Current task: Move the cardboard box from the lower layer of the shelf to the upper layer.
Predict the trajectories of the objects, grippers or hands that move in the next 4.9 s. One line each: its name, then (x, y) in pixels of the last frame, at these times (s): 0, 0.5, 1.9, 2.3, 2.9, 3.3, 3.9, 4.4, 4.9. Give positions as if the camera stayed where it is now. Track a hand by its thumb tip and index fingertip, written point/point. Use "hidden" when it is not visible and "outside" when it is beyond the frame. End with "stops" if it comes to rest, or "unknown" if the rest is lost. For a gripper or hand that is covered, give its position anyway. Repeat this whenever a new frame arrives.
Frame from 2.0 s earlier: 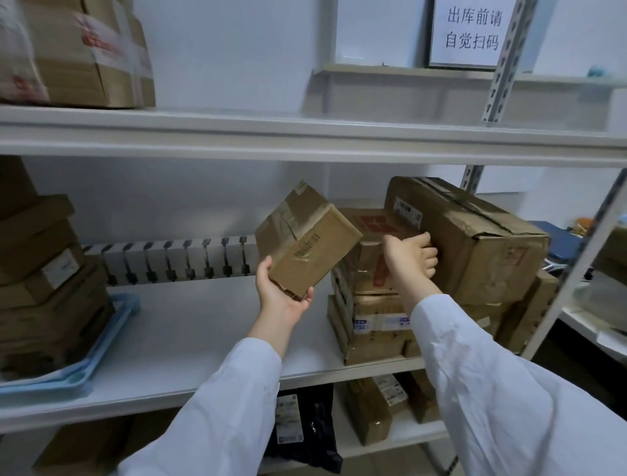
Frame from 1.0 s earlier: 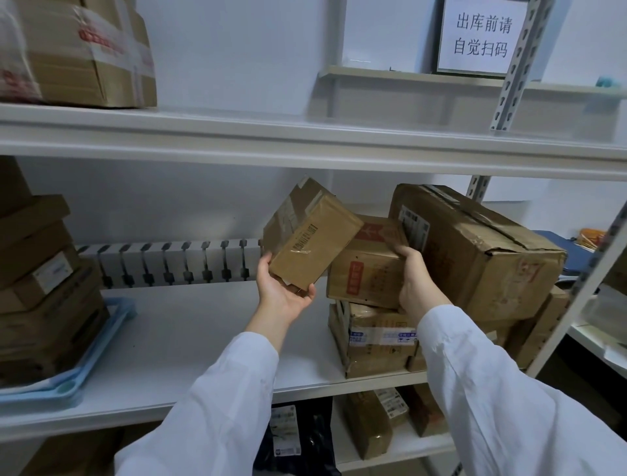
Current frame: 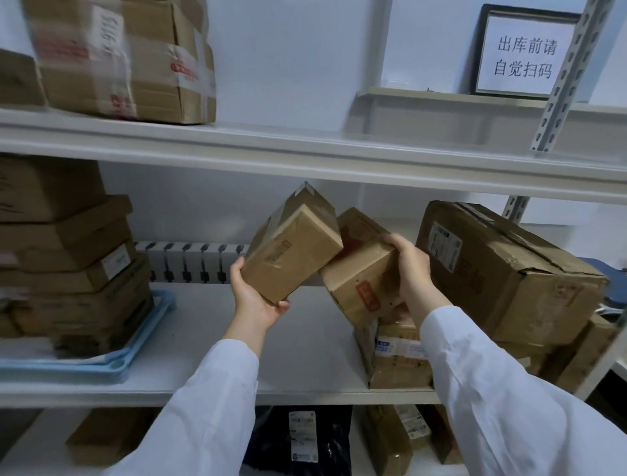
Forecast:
taped cardboard box with printed barcode: (292, 243) (184, 260) outside outside outside outside outside outside outside
small cardboard box with red airplane print: (362, 269) (295, 264) (291, 120) (294, 90) (282, 87) (267, 91) (251, 90) (236, 97) (236, 97)
left hand: (250, 257)/(276, 263) (139, 308)/(176, 293) outside outside outside outside outside outside outside
right hand: (382, 233)/(387, 249) (312, 223)/(312, 219) (393, 112)/(371, 110) (384, 45)/(368, 60) (296, 48)/(336, 57) (280, 67)/(326, 57) (263, 62)/(312, 59) outside outside

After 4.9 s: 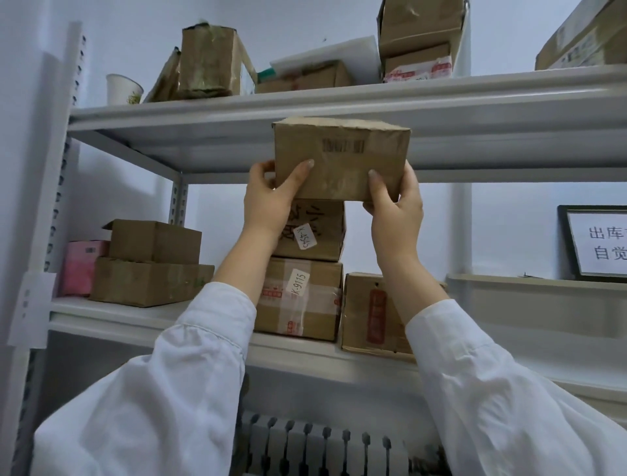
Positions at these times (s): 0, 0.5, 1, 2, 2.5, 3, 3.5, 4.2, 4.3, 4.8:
taped cardboard box with printed barcode: (340, 159) (323, 159) (313, 163) (311, 168) stops
small cardboard box with red airplane print: (376, 316) (376, 316) (376, 316) (384, 308) (391, 308) (392, 309) (385, 314) stops
left hand: (306, 161)/(286, 161) (259, 166)/(261, 164) (258, 175)/(263, 184) (343, 274)/(331, 256) (356, 289)/(345, 266) (378, 299)/(357, 277) (448, 352)/(461, 360) outside outside outside
right hand: (374, 172)/(385, 156) (344, 176)/(346, 172) (329, 180)/(337, 170) (388, 269)/(428, 262) (398, 287)/(440, 267) (418, 308)/(425, 295) (484, 366)/(478, 367) outside outside outside

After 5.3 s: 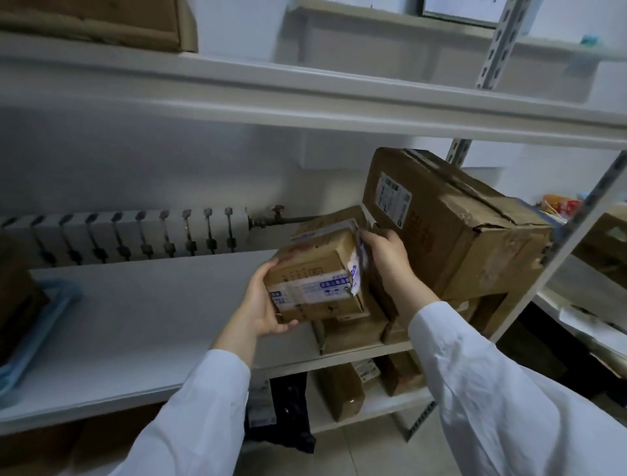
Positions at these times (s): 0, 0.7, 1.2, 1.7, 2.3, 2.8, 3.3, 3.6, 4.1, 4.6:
cardboard box with blue and white tape: (319, 275) (263, 205) outside hidden outside outside outside stops
left hand: (280, 260)/(300, 283) (286, 298)/(262, 239) outside/(72, 97) unknown
right hand: (356, 226)/(368, 231) (371, 152)/(351, 170) outside unknown

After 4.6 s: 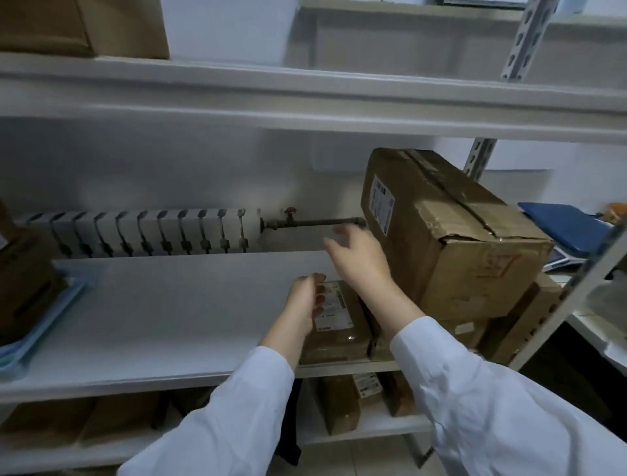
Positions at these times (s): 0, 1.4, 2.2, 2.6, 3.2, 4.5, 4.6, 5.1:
large long cardboard box with red characters: (453, 234) (439, 225) (421, 266) (472, 248) outside outside outside outside
left hand: (323, 275)/(328, 281) (419, 206)/(424, 230) (319, 242)/(351, 236) (242, 176)/(294, 197) outside outside outside (221, 93)/(135, 72)
right hand: (326, 234)/(336, 225) (454, 171)/(473, 171) (453, 161)/(474, 153) (365, 153)/(450, 77) unknown

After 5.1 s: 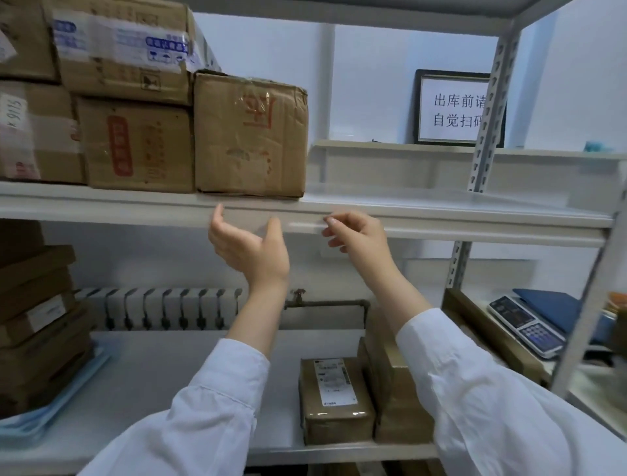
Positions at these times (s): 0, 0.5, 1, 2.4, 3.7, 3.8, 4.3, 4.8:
plain cardboard box with clear tape: (392, 358) (392, 358) (411, 353) (360, 314) (237, 310) (225, 292) outside outside
flat cardboard box with white shipping label: (335, 398) (335, 398) (342, 397) (324, 364) (140, 388) (122, 379) outside outside
left hand: (268, 217)/(220, 206) (329, 292)/(305, 294) (331, 355)/(305, 363) (316, 349)/(296, 347) (98, 344)/(30, 389) (79, 339)/(5, 389) outside outside
right hand: (332, 221)/(324, 223) (383, 305)/(389, 301) (400, 345)/(447, 338) (383, 319)/(388, 334) (319, 269)/(304, 271) (315, 260)/(295, 258) (352, 87)/(329, 84) outside

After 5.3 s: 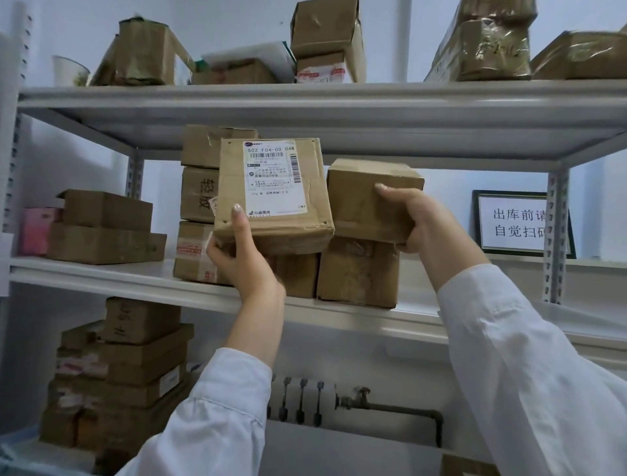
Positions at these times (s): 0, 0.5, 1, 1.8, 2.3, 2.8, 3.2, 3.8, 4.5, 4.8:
plain cardboard box with clear tape: (374, 201) (375, 192) (370, 192) (373, 191) (373, 191) (373, 191) (364, 196) (362, 197) (364, 214) hidden
flat cardboard box with white shipping label: (273, 194) (273, 169) (279, 162) (288, 162) (293, 156) (294, 157) (295, 160) (295, 158) hidden hidden
left hand: (241, 208)/(226, 222) (246, 175)/(230, 201) (252, 165)/(238, 191) (260, 159)/(251, 159) (263, 154)/(247, 162) (259, 162)/(250, 166) (262, 166)/(251, 165) (290, 196)/(262, 180) (306, 303)/(314, 307) (355, 357)/(365, 359)
right hand: (375, 186)/(388, 205) (389, 176)/(413, 191) (385, 167)/(427, 166) (312, 159)/(338, 129) (313, 162)/(339, 132) (319, 184)/(331, 144) (330, 187)/(353, 166) (340, 207)/(352, 174) (357, 321)/(357, 328) (392, 379)/(391, 376)

